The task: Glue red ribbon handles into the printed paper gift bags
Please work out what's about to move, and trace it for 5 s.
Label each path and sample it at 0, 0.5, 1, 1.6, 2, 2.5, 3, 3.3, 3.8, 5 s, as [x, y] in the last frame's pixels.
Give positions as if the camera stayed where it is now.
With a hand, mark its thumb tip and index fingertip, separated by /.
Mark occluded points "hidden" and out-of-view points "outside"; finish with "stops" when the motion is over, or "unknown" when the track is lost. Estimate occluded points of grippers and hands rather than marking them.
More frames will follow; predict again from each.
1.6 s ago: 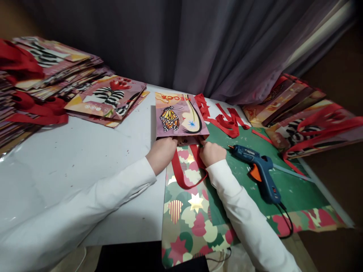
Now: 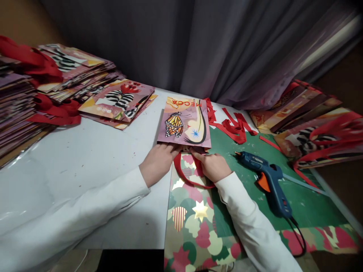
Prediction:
red ribbon handle: [192, 180] [189, 190] [190, 190] [193, 190] [191, 190] [190, 191] [189, 188] [190, 180] [187, 183] [182, 182]
left hand: [171, 156]/[183, 147] [173, 156]/[177, 151] [169, 156]/[177, 149] [180, 160]/[191, 154] [175, 159]/[182, 151] [176, 156]/[182, 150] [163, 157]/[169, 155] [170, 144]/[174, 143] [166, 142]/[174, 145] [172, 147]/[177, 147]
right hand: [204, 162]/[192, 150] [185, 158]/[178, 148] [190, 152]/[190, 150] [188, 157]/[189, 152] [188, 154]/[190, 144] [187, 153]/[188, 149] [192, 153]/[192, 154] [204, 151]/[197, 140] [214, 146]/[207, 143] [237, 172]/[224, 163]

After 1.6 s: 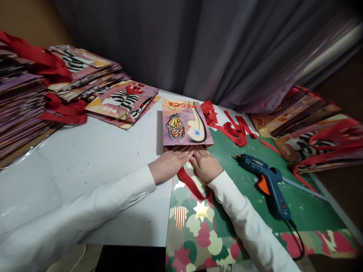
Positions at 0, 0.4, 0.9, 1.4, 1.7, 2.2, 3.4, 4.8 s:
red ribbon handle: [195, 190] [193, 189] [191, 190] [190, 187] [192, 179] [190, 182] [185, 181] [188, 173]
left hand: [182, 160]/[193, 155] [177, 159]/[184, 152] [179, 156]/[185, 150] [166, 156]/[172, 155] [173, 144]/[177, 143] [171, 142]/[179, 145] [176, 147]/[181, 147] [174, 149]/[184, 146]
right hand: [190, 157]/[191, 152] [190, 155]/[192, 145] [189, 153]/[190, 150] [195, 154]/[194, 154] [206, 152]/[199, 140] [217, 147]/[210, 144] [239, 173]/[227, 163] [212, 153]/[201, 149]

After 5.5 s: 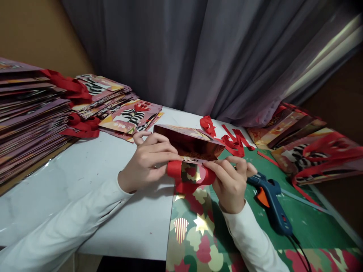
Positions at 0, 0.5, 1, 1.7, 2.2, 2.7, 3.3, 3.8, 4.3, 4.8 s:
butterfly and zebra print paper gift bag: [188, 142] [190, 142] [188, 147] [193, 146] [193, 144] [191, 132] [186, 155] [183, 152] [183, 152] [180, 143]
red ribbon handle: [190, 180] [193, 187] [183, 203] [182, 188] [188, 181] [201, 144] [200, 201] [199, 201] [187, 149] [181, 146]
red ribbon handle: [234, 148] [234, 148] [234, 148] [234, 148] [234, 148] [234, 148] [234, 148] [225, 141] [257, 106] [194, 188]
left hand: [178, 158]/[183, 163] [174, 160]/[189, 153] [183, 169]/[189, 168] unknown
right hand: [216, 165]/[205, 164] [213, 166]/[204, 164] [198, 174]/[192, 170] [212, 168]/[204, 164] [219, 164]/[213, 165] [220, 163]/[211, 167] [197, 233]/[184, 211] [225, 147]/[225, 143] [256, 89]/[250, 90] [180, 174]/[186, 180]

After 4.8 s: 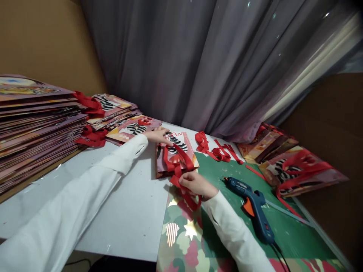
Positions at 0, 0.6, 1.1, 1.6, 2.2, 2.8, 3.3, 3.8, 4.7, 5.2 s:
butterfly and zebra print paper gift bag: [176, 154] [179, 152] [179, 152] [178, 151] [177, 151] [177, 151] [177, 150] [178, 139] [177, 141] [178, 142]
red ribbon handle: [177, 156] [178, 160] [180, 161] [180, 160] [174, 142] stops
red ribbon handle: [186, 193] [192, 198] [178, 184] [186, 201] [194, 200] [193, 176] [208, 183] [200, 183] [183, 184] [183, 187]
left hand: [172, 145]/[170, 132] [172, 173]/[173, 166] [175, 166]/[174, 167] [174, 165]/[174, 165] [167, 193]/[169, 194] [171, 184]/[174, 172] [170, 173]/[172, 175] [180, 168]/[180, 159] [176, 165]/[178, 160] [179, 165]/[178, 161]
right hand: [175, 181]/[180, 186] [180, 185]/[178, 186] [172, 171]/[173, 175] [181, 173]/[183, 179] [181, 180]/[187, 179] [180, 140]/[185, 139] [259, 176]/[255, 151] [221, 156]/[221, 148] [173, 166]/[175, 173] [174, 166]/[175, 172]

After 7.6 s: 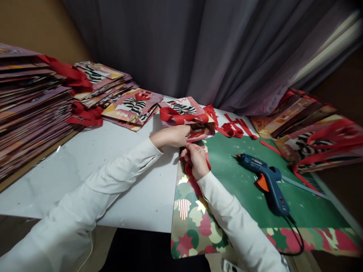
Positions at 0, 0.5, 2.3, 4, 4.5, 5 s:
right hand: [186, 144]/[187, 149] [188, 142]/[188, 147] [185, 141]/[186, 147] [192, 149]/[194, 152] [191, 148]/[190, 152] [191, 147]/[190, 151]

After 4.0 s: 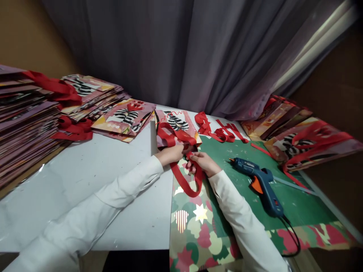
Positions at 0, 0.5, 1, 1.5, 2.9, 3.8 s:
butterfly and zebra print paper gift bag: [176, 128] [178, 128] [177, 127] [177, 127] [181, 130] [183, 136]
red ribbon handle: [172, 133] [172, 133] [172, 133] [172, 133] [172, 133] [184, 134]
left hand: [182, 155]/[184, 152] [181, 152]/[183, 145] [182, 151]/[184, 146] [181, 151]/[184, 144] [169, 156]/[169, 156] [165, 172]/[177, 168]
right hand: [187, 157]/[189, 160] [186, 156]/[185, 160] [186, 155]/[185, 159] [185, 154]/[185, 160] [192, 152]/[196, 147] [199, 144]/[192, 136]

